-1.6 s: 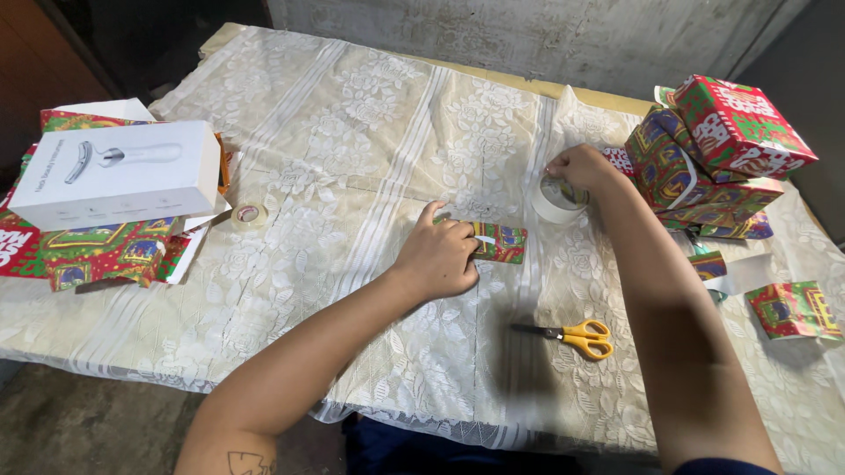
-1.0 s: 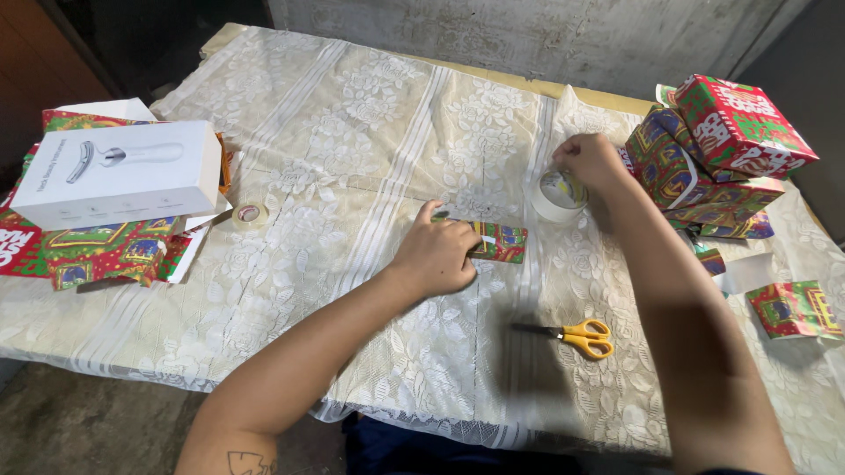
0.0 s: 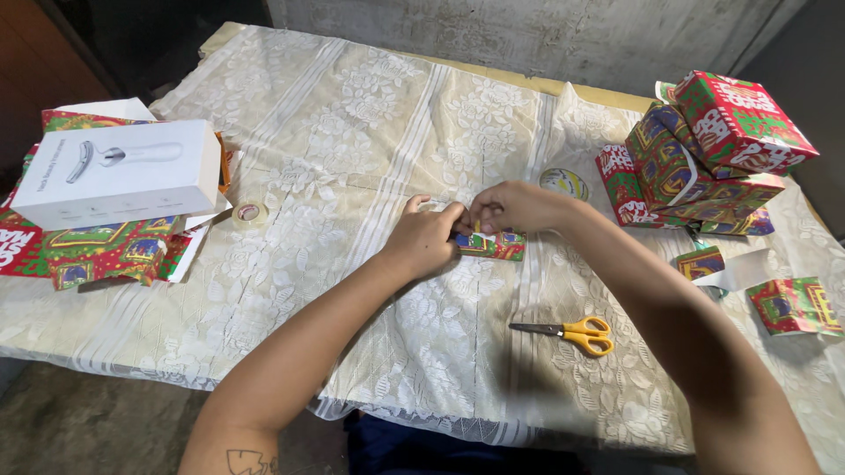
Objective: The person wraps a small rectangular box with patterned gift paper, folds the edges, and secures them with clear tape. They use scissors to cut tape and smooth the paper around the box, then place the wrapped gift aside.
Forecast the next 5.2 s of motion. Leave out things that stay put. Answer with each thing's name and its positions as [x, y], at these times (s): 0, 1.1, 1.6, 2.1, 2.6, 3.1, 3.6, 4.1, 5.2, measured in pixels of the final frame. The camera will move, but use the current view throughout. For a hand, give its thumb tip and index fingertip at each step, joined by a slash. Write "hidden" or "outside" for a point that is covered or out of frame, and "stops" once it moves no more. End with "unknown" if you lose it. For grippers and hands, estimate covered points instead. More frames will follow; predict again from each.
left hand: [453, 243]/[459, 219] [468, 245]/[464, 213] [464, 238]/[465, 229] [474, 258]/[465, 234] [465, 244]/[464, 241] [472, 242]/[466, 239] [460, 247]/[451, 233] [458, 237]/[451, 234] [460, 237]/[451, 235]
right hand: [483, 232]/[475, 225] [479, 225]/[466, 203] [487, 220]/[475, 202] [500, 226]/[489, 208] [509, 235]/[512, 177] [498, 248]/[492, 193] [499, 247]/[488, 192] [500, 243]/[483, 189] [497, 241]/[467, 189]

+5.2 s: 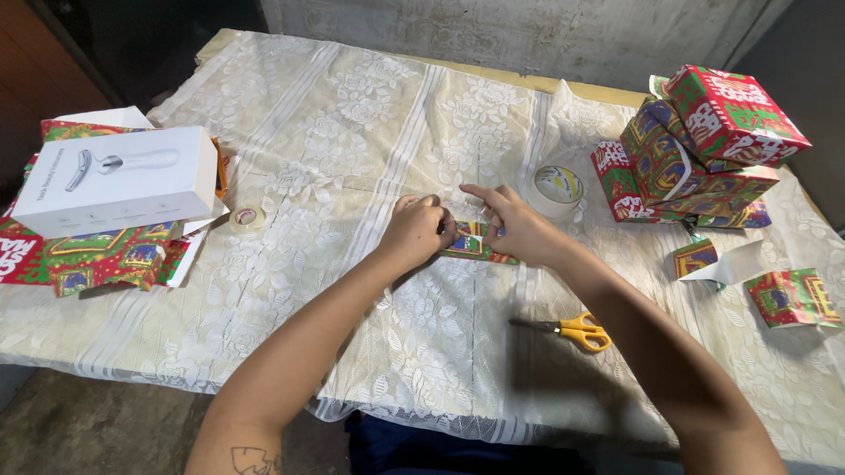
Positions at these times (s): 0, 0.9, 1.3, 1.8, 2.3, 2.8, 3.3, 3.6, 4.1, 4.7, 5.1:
small box wrapped in patterned gift paper: [473, 241] [476, 239] [476, 239] [475, 243] [475, 243] [476, 244] [475, 245] [475, 244] [476, 240] [480, 235] [460, 227]
left hand: [456, 235]/[447, 233] [455, 237]/[463, 236] [456, 238]/[463, 236] [455, 239]/[464, 229] [454, 237]/[456, 215] [454, 238]/[460, 229] [453, 241]/[460, 236] [454, 240]/[460, 238] [454, 241]/[455, 237] [446, 243]/[462, 223] [409, 211]/[426, 193]
right hand: [493, 239]/[462, 187] [488, 219]/[483, 161] [488, 219]/[470, 173] [485, 232]/[457, 203] [475, 232]/[456, 198] [467, 228]/[451, 200] [467, 231]/[449, 202] [469, 234]/[464, 204] [483, 237]/[494, 199] [522, 239]/[504, 217] [518, 257]/[493, 251]

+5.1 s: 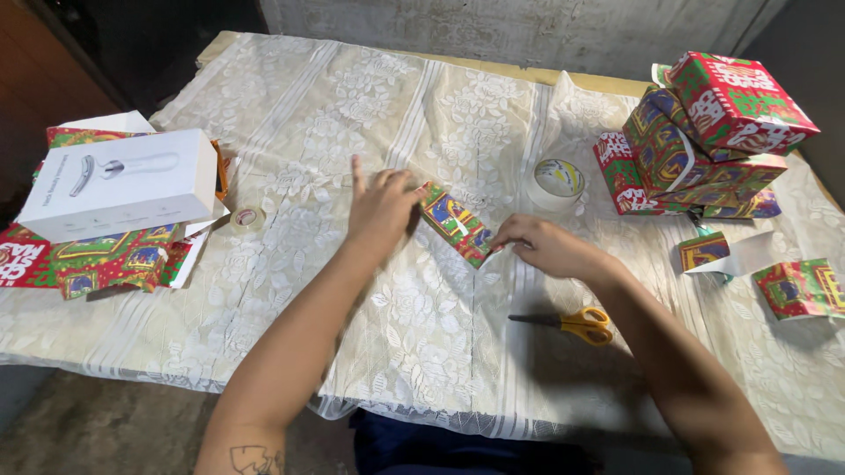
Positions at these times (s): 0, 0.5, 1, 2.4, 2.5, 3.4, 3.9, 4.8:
small box wrapped in patterned gift paper: [457, 224] [464, 227] [470, 217] [485, 226] stops
left hand: [406, 209]/[423, 191] [451, 248]/[463, 228] [465, 230]/[465, 212] [470, 239]/[481, 228] [472, 239]/[483, 230] [475, 246]/[488, 227] [474, 243]/[481, 228] [477, 249]/[484, 235]
right hand: [516, 253]/[491, 248] [503, 245]/[492, 229] [502, 232]/[505, 215] [507, 241]/[506, 232] [508, 241]/[506, 234] [505, 240]/[500, 233] [505, 238]/[502, 232] [507, 238]/[504, 226]

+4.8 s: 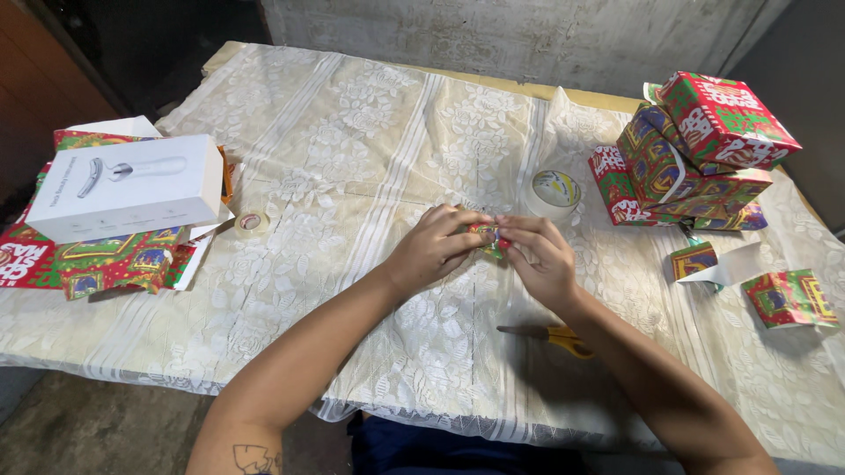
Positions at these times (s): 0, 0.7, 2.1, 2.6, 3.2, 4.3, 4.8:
small box wrapped in patterned gift paper: [487, 237] [474, 233] [468, 235] [469, 233] [464, 209] stops
large roll of clear tape: [553, 194] [553, 194] [553, 194] [553, 194] [553, 194] [495, 225] [502, 220]
small roll of clear tape: [252, 223] [252, 223] [252, 223] hidden hidden [477, 195] [491, 203]
left hand: [478, 255]/[486, 241] [480, 264]/[472, 253] [473, 249]/[474, 227] [282, 209]/[285, 202] [244, 223]/[253, 208] [484, 214]/[473, 197] [492, 227]/[483, 212]
right hand: [507, 244]/[505, 233] [492, 259]/[486, 252] [477, 261]/[476, 249] [474, 259]/[475, 250] [475, 245]/[474, 228] [505, 239]/[503, 227] [506, 217]/[510, 203]

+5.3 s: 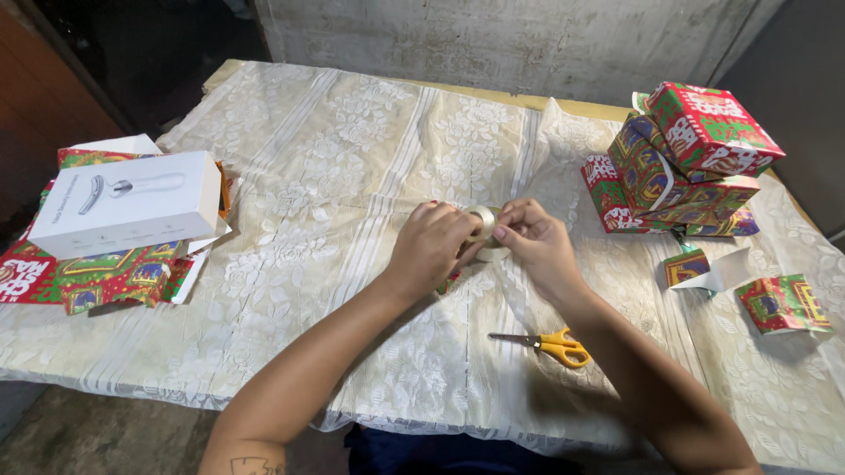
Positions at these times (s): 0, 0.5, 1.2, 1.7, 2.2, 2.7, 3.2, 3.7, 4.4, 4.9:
small roll of clear tape: [481, 223] [472, 236] [469, 279] [469, 290] stops
yellow-handled scissors: [547, 344] [547, 344] [547, 344] [547, 344] [547, 344] [547, 344] [547, 344] [552, 341] [556, 341] [563, 322]
left hand: [484, 242]/[476, 227] [491, 245]/[479, 224] [481, 273]/[483, 258] [482, 289]/[483, 261] [478, 286]/[486, 257] [478, 281]/[484, 249] [479, 284]/[477, 239] stops
right hand: [498, 231]/[500, 227] [506, 226]/[510, 223] [496, 235]/[501, 235] [491, 244]/[495, 240] [493, 241]/[497, 239] [495, 240]/[497, 234] [560, 326]/[550, 318] [573, 355]/[552, 332] [578, 351]/[552, 327] [591, 334]/[566, 312]

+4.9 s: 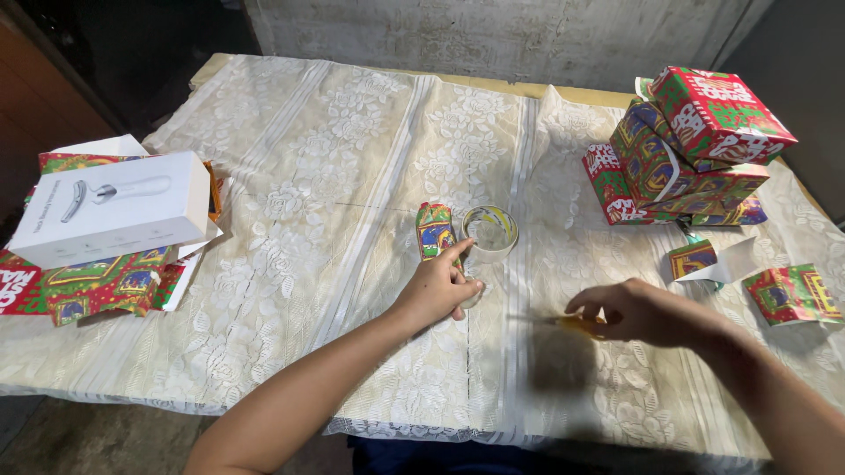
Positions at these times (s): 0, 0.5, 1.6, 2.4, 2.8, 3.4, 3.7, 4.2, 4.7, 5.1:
small roll of clear tape: [470, 292] [468, 292] [466, 293] [495, 287] [490, 288] [490, 295] [490, 288] [487, 292] stops
yellow-handled scissors: [564, 322] [544, 292] [518, 287] [559, 315] stops
left hand: [481, 287]/[470, 239] [478, 288]/[471, 242] [477, 290]/[471, 243] [493, 310]/[512, 257] [492, 307]/[510, 259] [492, 310]/[516, 270] [496, 305]/[513, 254] [499, 306]/[491, 275] [492, 294]/[484, 287] [489, 294]/[485, 287]
right hand: [592, 334]/[567, 311] [573, 298]/[547, 294] [548, 293]/[522, 291] [552, 290]/[539, 270] [527, 288]/[514, 276] [517, 288]/[514, 285] [528, 266]/[526, 266] [517, 242]/[519, 242] [503, 240]/[506, 235] [501, 243]/[504, 238]

